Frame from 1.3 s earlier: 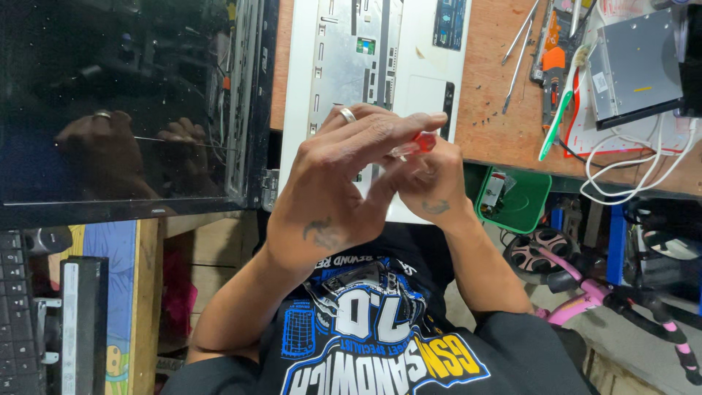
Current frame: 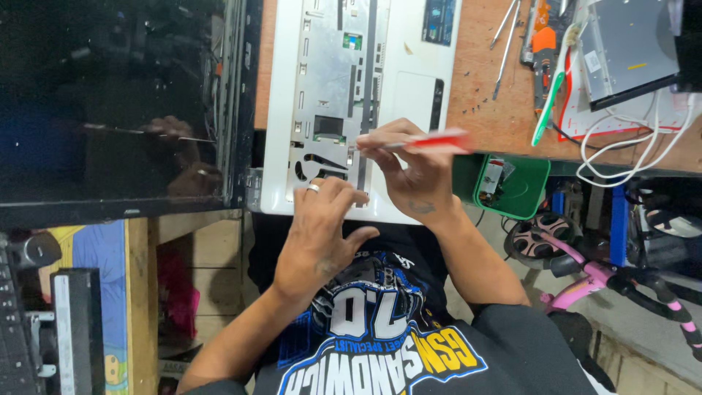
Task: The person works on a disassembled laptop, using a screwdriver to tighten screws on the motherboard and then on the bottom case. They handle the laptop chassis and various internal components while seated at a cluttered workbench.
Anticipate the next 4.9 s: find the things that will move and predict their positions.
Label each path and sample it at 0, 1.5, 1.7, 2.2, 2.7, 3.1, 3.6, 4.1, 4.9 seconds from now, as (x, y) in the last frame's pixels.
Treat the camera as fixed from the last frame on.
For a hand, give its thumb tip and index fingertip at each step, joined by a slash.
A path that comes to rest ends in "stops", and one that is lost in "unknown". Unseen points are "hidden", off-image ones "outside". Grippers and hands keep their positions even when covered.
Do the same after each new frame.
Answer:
red-handled screwdriver: (415, 144) (605, 108) (596, 136) (571, 147) (569, 140) (551, 133) (497, 129) (382, 114) (361, 103)
left hand: (373, 230)/(364, 200) (379, 183)/(375, 169) (407, 162)/(405, 144) (418, 157)/(415, 151) (415, 163)/(414, 159) (409, 171)/(407, 166) (329, 181)/(322, 158) (296, 186)/(280, 155) (298, 186)/(284, 152)
right hand: (371, 146)/(378, 138) (524, 102)/(540, 94) (509, 133)/(529, 124) (480, 153)/(498, 141) (476, 150)/(495, 137) (459, 155)/(474, 139) (411, 144)/(422, 129) (341, 136)/(333, 124) (327, 123)/(319, 112)

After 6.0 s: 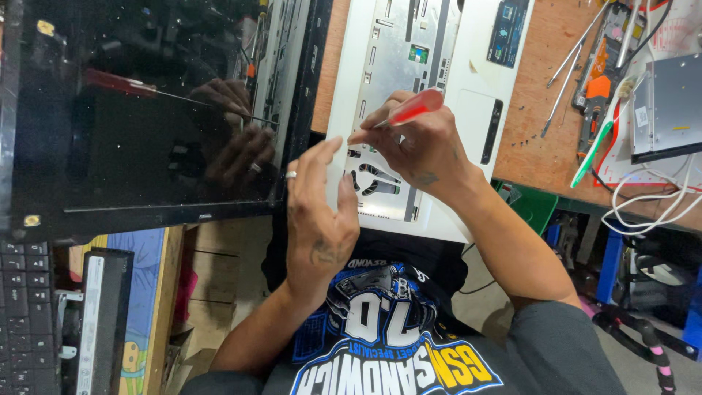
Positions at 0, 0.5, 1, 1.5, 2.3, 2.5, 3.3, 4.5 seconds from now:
red-handled screwdriver: (393, 118) (394, 134) (393, 131) (393, 129) (409, 117) (411, 113) (604, 112) (632, 120)
left hand: (348, 176)/(337, 137) (406, 131)/(409, 106) (386, 150)/(396, 123) (376, 130)/(395, 121) (388, 118)/(407, 108) (387, 119)/(405, 107) (385, 131)/(391, 114) (447, 173)/(458, 145)
right hand: (353, 140)/(371, 135) (378, 143)/(375, 111) (391, 152)/(406, 133) (395, 128)/(410, 98) (419, 109)/(419, 80) (417, 111)/(427, 78) (584, 109)/(589, 96) (613, 113)/(630, 120)

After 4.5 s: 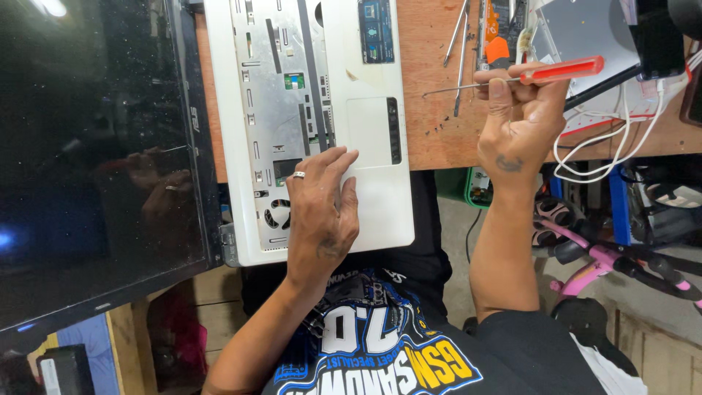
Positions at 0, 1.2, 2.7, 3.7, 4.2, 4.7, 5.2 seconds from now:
red-handled screwdriver: (516, 79) (502, 139) (288, 54) (256, 50) (228, 64) (245, 56) (248, 53)
left hand: (351, 183)/(352, 153) (361, 164)/(363, 160) (266, 169)/(259, 143) (247, 114)/(248, 106) (242, 97)/(260, 101) (259, 89)/(258, 73) (247, 82)/(258, 75)
right hand: (494, 78)/(515, 80) (464, 141)/(494, 123) (261, 86)/(260, 75) (237, 92)/(261, 81) (221, 104)/(233, 51) (234, 72)/(255, 68) (243, 80)/(233, 70)

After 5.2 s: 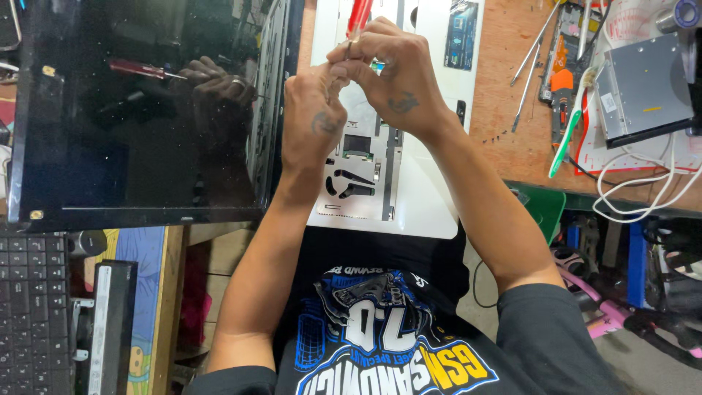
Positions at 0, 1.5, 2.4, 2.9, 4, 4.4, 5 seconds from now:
red-handled screwdriver: (351, 42) (339, 37) (482, 23) (609, 99) (633, 156) (606, 159) (600, 151)
left hand: (342, 68)/(352, 63) (347, 77)/(340, 75) (359, 106)/(344, 80) (390, 129)/(380, 109) (459, 157)/(462, 138) (459, 160)/(457, 157) (446, 164)/(446, 162)
right hand: (340, 65)/(335, 54) (334, 45)/outside (457, 35)/(482, 17) (597, 97)/(656, 80) (610, 154)/(691, 142) (584, 153)/(672, 142) (547, 144)/(576, 140)

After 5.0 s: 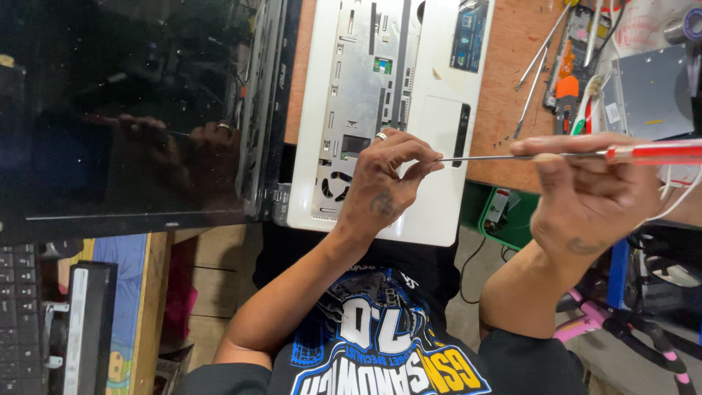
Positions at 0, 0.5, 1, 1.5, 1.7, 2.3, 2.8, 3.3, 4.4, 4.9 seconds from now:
red-handled screwdriver: (592, 155) (495, 144) (497, 200) (471, 207) (463, 210) (440, 214) (422, 229) (439, 230) (434, 224) (433, 220)
left hand: (438, 164)/(438, 163) (367, 183)/(380, 163) (347, 184)/(361, 165) (358, 185)/(373, 169) (358, 188)/(373, 171) (422, 241)/(422, 212) (400, 252)/(443, 212) (435, 242)/(451, 220) (366, 206)/(383, 224) (371, 203)/(385, 227)
right hand: (540, 147)/(569, 143) (419, 162)/(427, 152) (429, 204)/(436, 198) (416, 214)/(418, 209) (413, 216)/(415, 209) (401, 216)/(416, 209) (416, 226)/(412, 222) (402, 224)/(408, 207) (434, 219)/(453, 210) (426, 216)/(449, 204)

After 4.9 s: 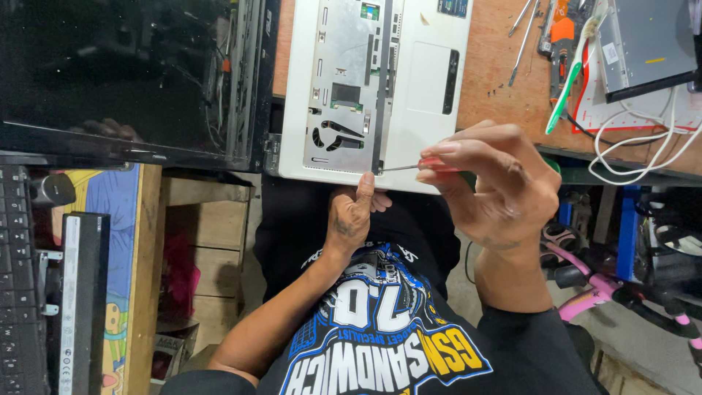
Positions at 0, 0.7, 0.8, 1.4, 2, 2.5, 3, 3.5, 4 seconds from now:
red-handled screwdriver: (428, 166) (427, 171) (424, 172) (439, 169) (429, 187) (438, 179) (424, 180) (526, 164) (580, 84)
left hand: (370, 175)/(385, 201) (397, 184)/(401, 185) (398, 183)/(403, 186) (399, 184)/(404, 187) (400, 184)/(407, 186) (395, 183)/(398, 186) (393, 186)/(397, 179) (393, 190)/(398, 194) (433, 180)/(434, 177)
right hand: (421, 165)/(442, 145) (429, 167)/(436, 150) (426, 172)/(440, 157) (420, 175)/(454, 140) (408, 179)/(416, 174) (418, 180)/(416, 169) (395, 175)/(415, 169) (469, 145)/(480, 147) (544, 82)/(553, 80)

